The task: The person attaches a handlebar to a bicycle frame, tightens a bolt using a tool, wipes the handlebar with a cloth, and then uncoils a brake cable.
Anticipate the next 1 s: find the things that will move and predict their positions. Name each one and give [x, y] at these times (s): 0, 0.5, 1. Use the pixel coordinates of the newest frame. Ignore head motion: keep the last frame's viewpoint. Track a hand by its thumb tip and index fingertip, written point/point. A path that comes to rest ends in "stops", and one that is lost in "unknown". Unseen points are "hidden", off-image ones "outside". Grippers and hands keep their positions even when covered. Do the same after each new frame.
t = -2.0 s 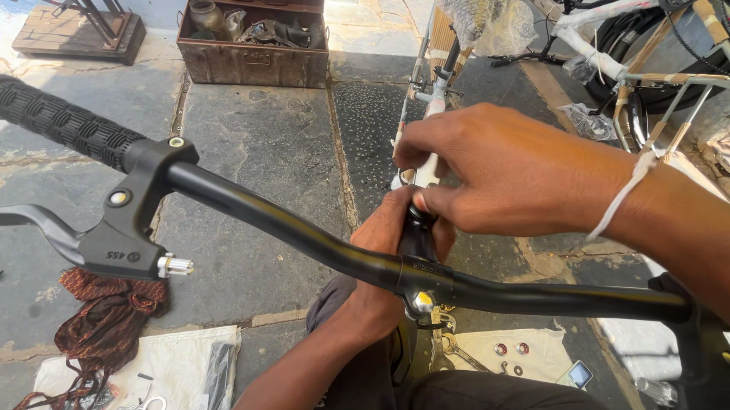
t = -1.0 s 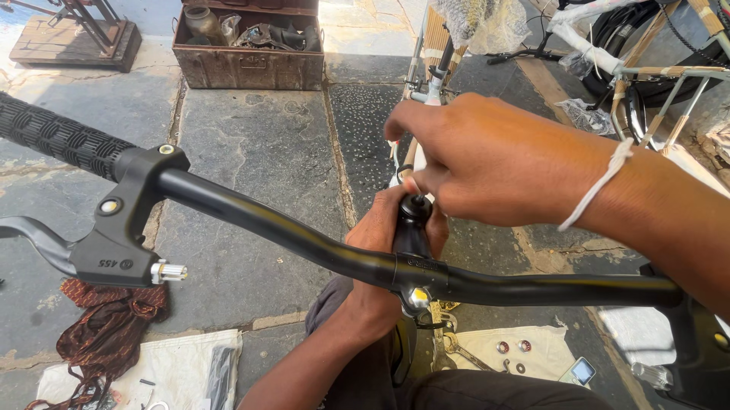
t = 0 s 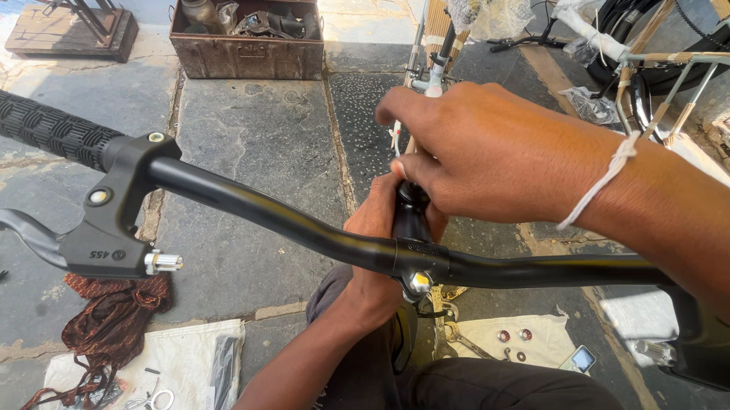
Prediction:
right hand: [406, 174]/[395, 128] [402, 167]/[392, 123] [388, 174]/[369, 114]

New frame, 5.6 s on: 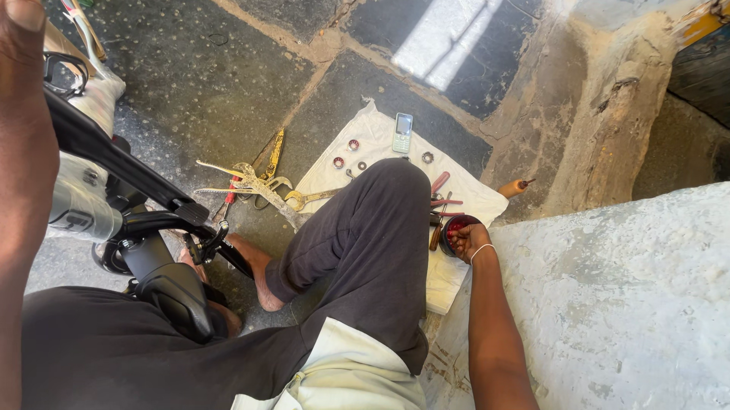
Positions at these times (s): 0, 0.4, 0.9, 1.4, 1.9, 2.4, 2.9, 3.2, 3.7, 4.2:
black handlebar with stem and brake levers: hidden outside [9, 36] outside [13, 7] [17, 1] outside outside [112, 1] outside
right hand: [459, 228]/[451, 231] [481, 183]/[460, 172] [231, 244]/[177, 186] [238, 224]/[189, 167] [217, 231]/[214, 150] [241, 218]/[191, 169] [243, 213]/[169, 180] [223, 226]/[162, 194] [265, 233]/[205, 213] [269, 226]/[202, 199]

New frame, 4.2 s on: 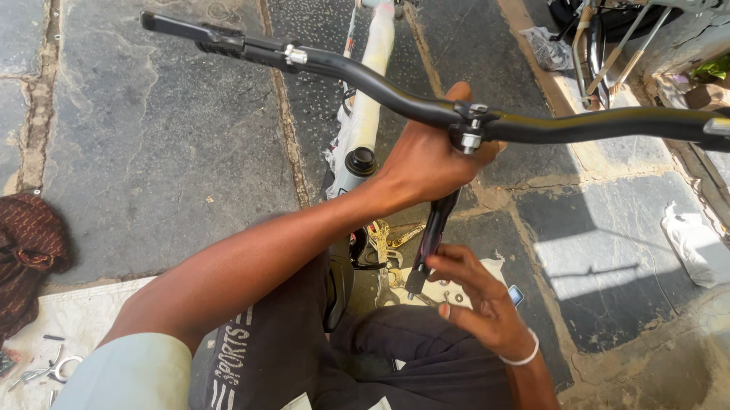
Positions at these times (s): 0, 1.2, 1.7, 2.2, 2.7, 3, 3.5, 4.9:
black handlebar with stem and brake levers: [473, 120] [468, 154] [474, 164] [495, 172] [510, 191] [496, 166] [482, 137] [467, 151]
left hand: [496, 146]/[475, 129] [489, 157]/[468, 129] [504, 173]/[479, 142] [486, 179]/[474, 147] [487, 191]/[485, 157] [487, 177]/[480, 141] [507, 168]/[484, 153] [496, 172]/[475, 146]
right hand: [442, 311]/[429, 263] [422, 276]/[450, 240] [438, 309]/[417, 260] [443, 308]/[429, 248] [427, 304]/[412, 258] [466, 311]/[429, 257] [451, 298]/[442, 269] [420, 309]/[433, 251]

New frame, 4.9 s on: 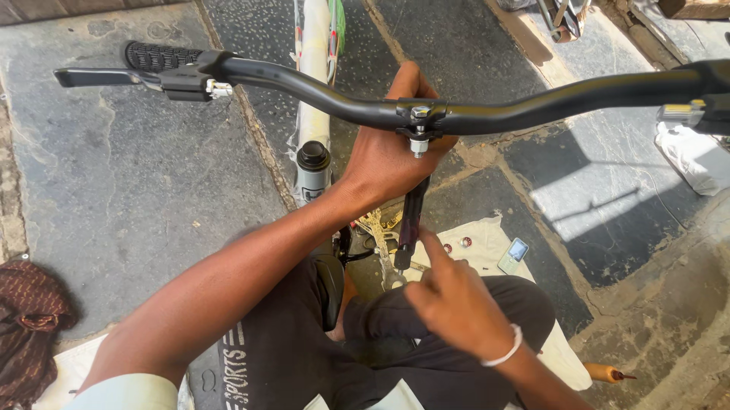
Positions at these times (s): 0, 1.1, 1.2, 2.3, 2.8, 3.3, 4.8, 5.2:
black handlebar with stem and brake levers: [420, 116] [160, 19] [58, 46] outside outside outside [316, 8] [324, 3]
left hand: [455, 131]/[427, 108] outside outside outside outside outside [351, 4]/outside [358, 18]/outside
right hand: [410, 287]/[415, 225] [381, 152]/[328, 136] [366, 148]/[317, 139] [387, 166]/[355, 126] [394, 161]/[400, 110] [404, 172]/[413, 127] [327, 57]/[321, 26] [249, 82]/[239, 30]

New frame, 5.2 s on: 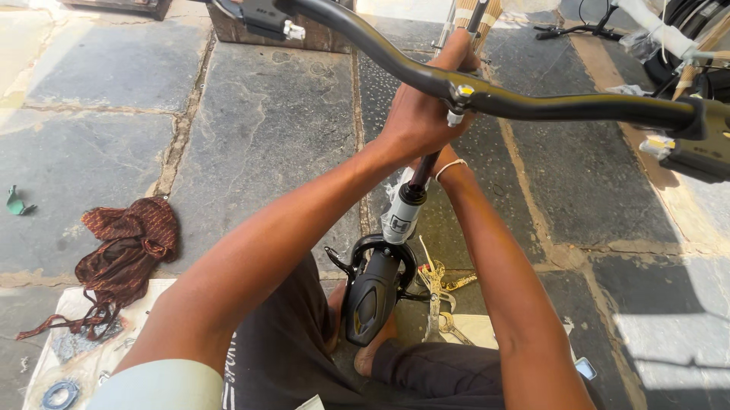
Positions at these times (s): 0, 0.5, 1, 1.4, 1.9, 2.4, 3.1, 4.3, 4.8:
black handlebar with stem and brake levers: [465, 91] [477, 123] [449, 168] [453, 170] [455, 180] [462, 181] [472, 176] hidden hidden
left hand: [487, 106]/[467, 68] [517, 121]/[490, 96] [478, 164]/[453, 116] [490, 169]/[460, 108] [499, 174]/[472, 121] [478, 170]/[469, 146] [481, 164]/[421, 95] unknown
right hand: [382, 126]/[390, 90] [421, 112]/[420, 90] [414, 129]/[420, 103] [400, 135]/[408, 105] [402, 142]/[414, 111] [403, 143]/[420, 108] [413, 141]/[435, 104] outside [436, 378]/[457, 356]

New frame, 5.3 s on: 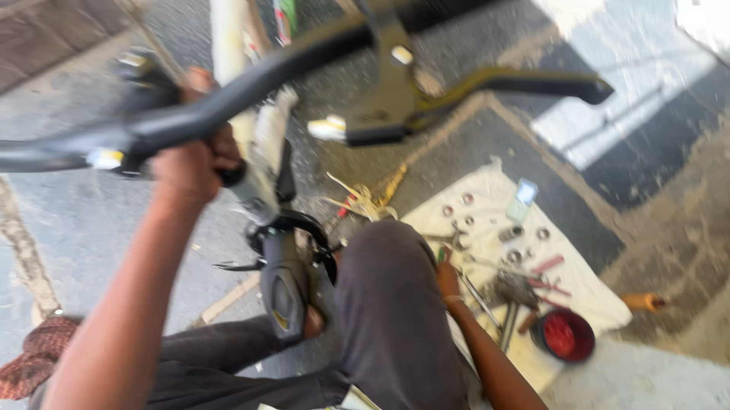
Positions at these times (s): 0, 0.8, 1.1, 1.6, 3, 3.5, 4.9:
black handlebar with stem and brake levers: [120, 142] [255, 126] [263, 134] [255, 135] [263, 138] [260, 132] [255, 137]
black Allen key: hidden outside [196, 17] [190, 19] hidden hidden hidden
left hand: [189, 86]/[212, 121] [252, 63]/[250, 111] [252, 65]/[259, 100] [244, 60]/[251, 98] [265, 88]/[270, 109] [259, 79]/[261, 107] [259, 87]/[259, 113]
right hand: [433, 258]/[440, 256] outside [201, 6]/outside [187, 2]/outside outside outside outside

